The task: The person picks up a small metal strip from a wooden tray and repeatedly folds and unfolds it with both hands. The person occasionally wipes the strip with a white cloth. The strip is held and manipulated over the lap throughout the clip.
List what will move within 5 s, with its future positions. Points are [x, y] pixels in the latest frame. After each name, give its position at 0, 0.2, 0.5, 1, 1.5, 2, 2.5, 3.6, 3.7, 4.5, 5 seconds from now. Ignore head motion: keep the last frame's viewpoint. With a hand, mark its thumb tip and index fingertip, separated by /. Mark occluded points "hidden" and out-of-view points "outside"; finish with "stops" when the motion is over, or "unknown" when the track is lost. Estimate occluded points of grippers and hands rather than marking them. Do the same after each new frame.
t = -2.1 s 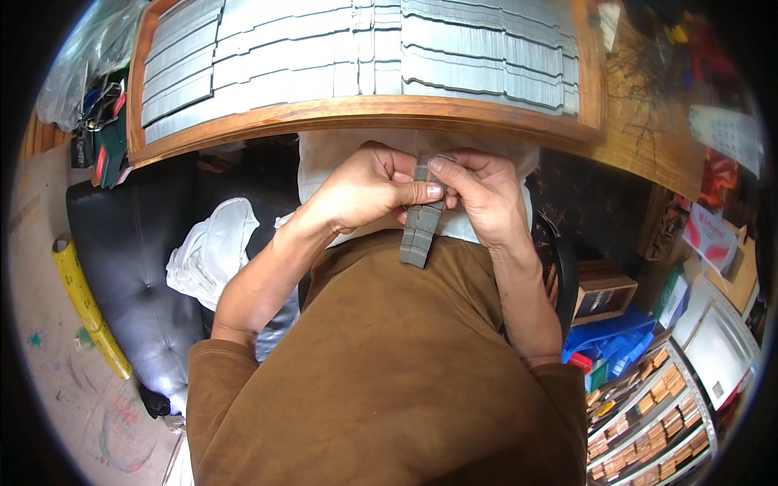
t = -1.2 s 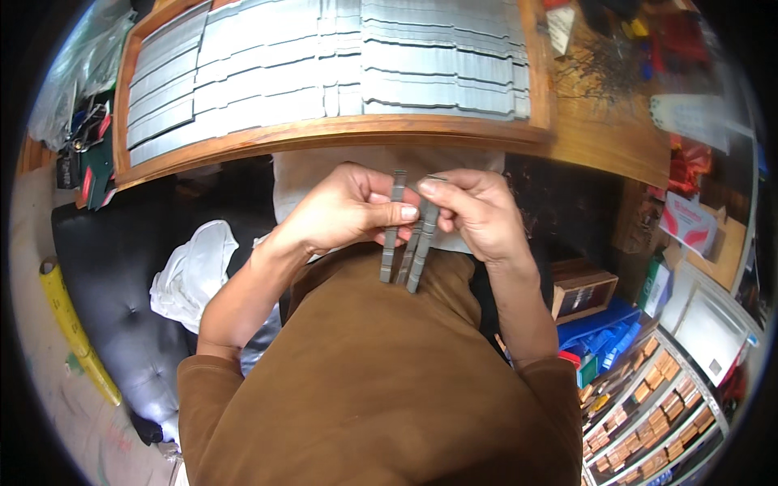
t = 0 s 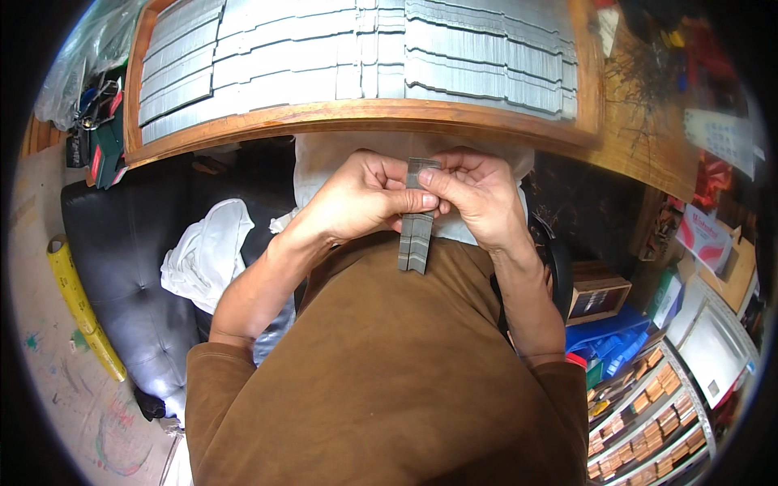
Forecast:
bundle of thin gray metal strips: [418, 216] [419, 216] [419, 215] [416, 217] [422, 217] [416, 210] [425, 228] [423, 199] [423, 199] [406, 188] [383, 205]
left hand: [436, 197]/[441, 197] [436, 196]/[440, 196] [438, 194]/[442, 196] [437, 196]/[436, 201] [432, 191]/[433, 194] [440, 191]/[438, 191] [444, 205]/[446, 205] [440, 179]/[438, 179] [440, 179]/[438, 179] [417, 180]/[418, 178] [389, 209]/[401, 199]
right hand: [426, 175]/[425, 166] [427, 174]/[425, 163] [429, 172]/[426, 163] [425, 174]/[421, 171] [440, 174]/[433, 173] [656, 173]/[646, 166] [435, 180]/[430, 179] [404, 270]/[407, 262] [406, 275]/[410, 266] [408, 174]/[410, 162] [392, 207]/[387, 190]

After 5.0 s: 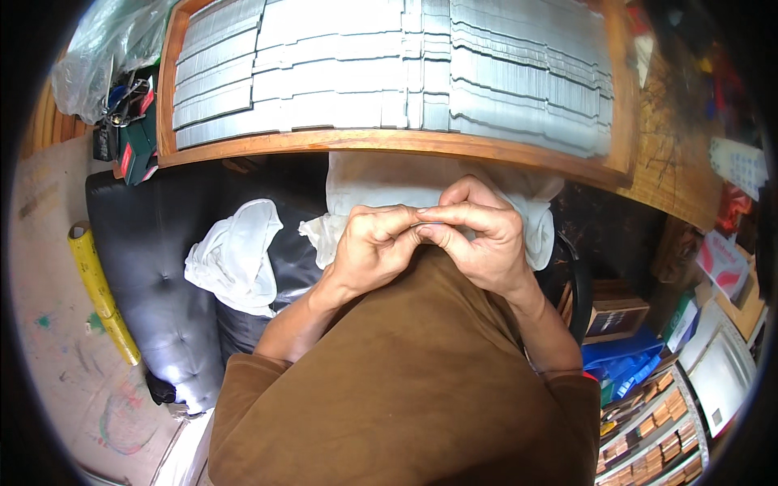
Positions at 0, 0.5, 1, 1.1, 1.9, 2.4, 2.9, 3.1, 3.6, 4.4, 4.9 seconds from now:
bundle of thin gray metal strips: [417, 222] [422, 242] [435, 232] [428, 232] [432, 234] [432, 229] [457, 237] [590, 244] [509, 260] [460, 222] [463, 227]
left hand: [422, 226]/[434, 217] [426, 236]/[445, 228] [433, 239]/[443, 226] [431, 241]/[442, 229] [439, 241]/[451, 226] [441, 239]/[450, 224] [446, 235]/[455, 215] [426, 220]/[434, 196] [477, 249]/[484, 233] [469, 192]/[472, 198] [473, 204]/[477, 204]
right hand: [426, 226]/[422, 210] [426, 248]/[432, 235] [433, 243]/[439, 214] [427, 241]/[430, 218] [434, 237]/[440, 226] [435, 235]/[438, 223] [462, 231]/[467, 223] [639, 212]/[638, 210] [530, 234]/[531, 229] [464, 288]/[467, 276] [442, 296]/[444, 285]

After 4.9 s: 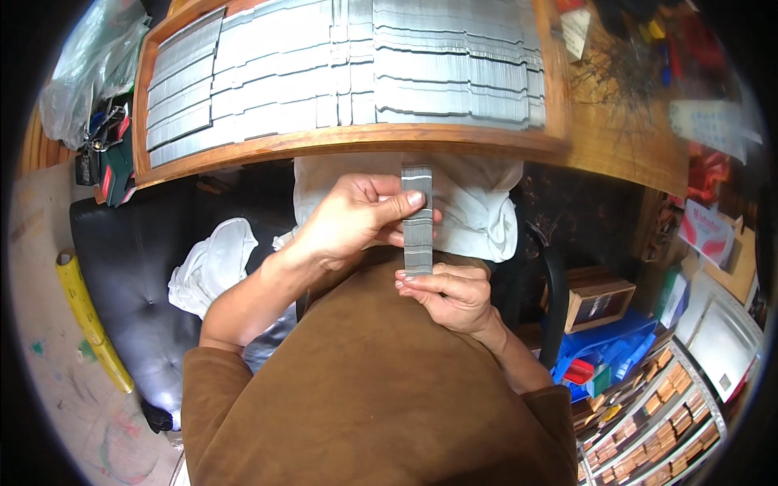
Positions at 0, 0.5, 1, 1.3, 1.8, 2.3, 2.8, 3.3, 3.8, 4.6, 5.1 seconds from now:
bundle of thin gray metal strips: [418, 220] [415, 212] [397, 212] [389, 225] [394, 222] [387, 221] [391, 220] [389, 219] [469, 224] [411, 224] [408, 218]
left hand: [422, 195]/[429, 196] [427, 196]/[426, 197] [402, 220]/[414, 206] [399, 231]/[406, 217] [401, 230]/[407, 218] [399, 229]/[405, 212] [402, 229]/[407, 213] [401, 227]/[408, 213] [393, 212]/[399, 198] [424, 228]/[432, 219] [422, 187]/[424, 192]
right hand: [406, 291]/[406, 279] [408, 288]/[408, 277] [394, 216]/[393, 200] [392, 216]/[396, 214] [402, 211]/[404, 202] [389, 224]/[392, 212] [391, 224]/[398, 213] [397, 216]/[399, 208] [510, 190]/[515, 188] [411, 210]/[417, 195] [401, 293]/[401, 282]

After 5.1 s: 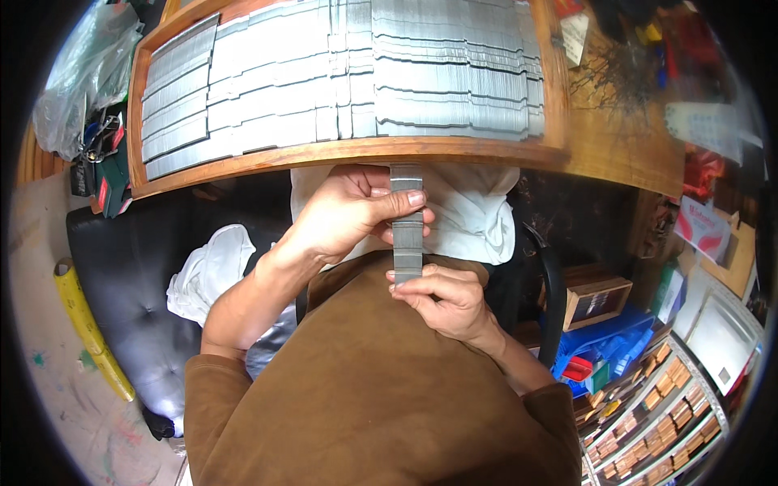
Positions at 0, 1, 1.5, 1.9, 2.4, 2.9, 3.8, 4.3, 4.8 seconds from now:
bundle of thin gray metal strips: [407, 225] [390, 226] [386, 232] [384, 228] stops
left hand: [421, 195]/[423, 199] [394, 232]/[404, 214] [390, 237]/[401, 220] [388, 233]/[397, 217] [388, 232]/[391, 218] [388, 232]/[391, 219] [387, 232]/[390, 218] [387, 234]/[390, 219] [381, 225]/[389, 215]
right hand: [401, 298]/[401, 289] [392, 228]/[388, 213] [388, 234]/[389, 222] [390, 232]/[394, 216] [394, 229]/[401, 222] [395, 228]/[404, 222] [397, 225]/[400, 216] [397, 224]/[403, 219] [670, 175]/[668, 162]

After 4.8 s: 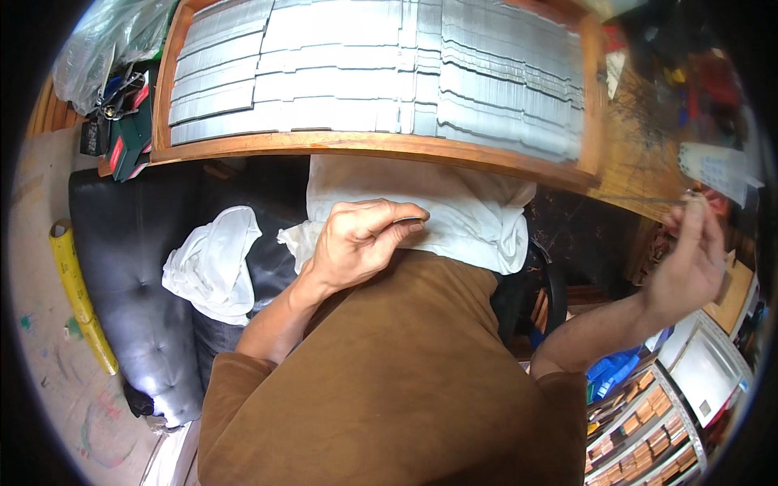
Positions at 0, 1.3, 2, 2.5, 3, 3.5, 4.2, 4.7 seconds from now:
bundle of thin gray metal strips: [411, 221] [414, 234] [415, 234] [417, 232] [413, 226] [427, 234] [424, 232] [421, 225]
left hand: [409, 224]/[418, 215] [416, 240]/[425, 225] [421, 241]/[429, 225] [424, 240]/[430, 225] [417, 229]/[427, 217] [424, 237]/[434, 222] [431, 235]/[433, 230] [438, 196]/[442, 195]
right hand: [679, 209]/[679, 197] [422, 235]/[428, 227] [428, 232]/[437, 229] [433, 231]/[441, 228] [545, 217]/[546, 214] [462, 231]/[464, 224] [428, 222]/[433, 217] [431, 177]/[424, 174]

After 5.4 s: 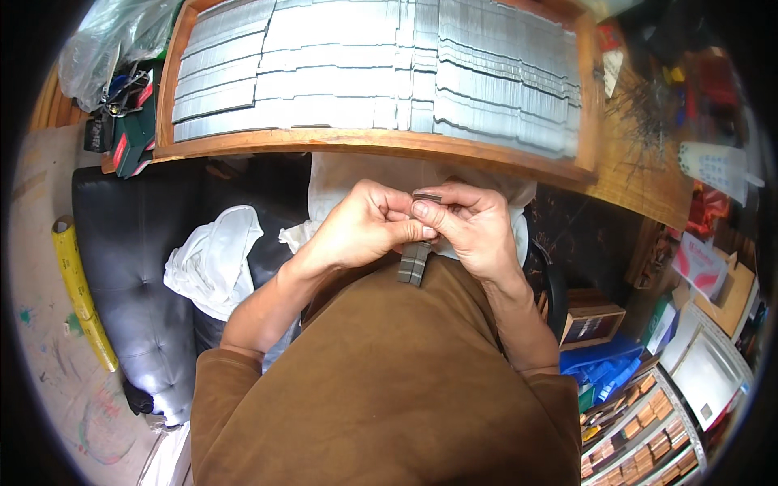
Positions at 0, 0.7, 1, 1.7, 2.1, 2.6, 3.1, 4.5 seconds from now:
bundle of thin gray metal strips: [418, 241] [418, 225] [416, 225] [412, 225] [411, 223] [411, 225] [412, 225] [420, 238]
left hand: [431, 226]/[434, 225] [433, 199]/[435, 197] [430, 199]/[432, 199] [430, 204]/[430, 206] [426, 202]/[427, 206] [425, 203]/[427, 207] [426, 204]/[428, 205] [438, 215]/[436, 220]
right hand: [422, 204]/[416, 193] [432, 179]/[424, 180] [429, 182]/[421, 177] [428, 182]/[427, 170] [429, 182]/[427, 172] [428, 184]/[429, 176] [432, 184]/[431, 179] [445, 198]/[440, 196]

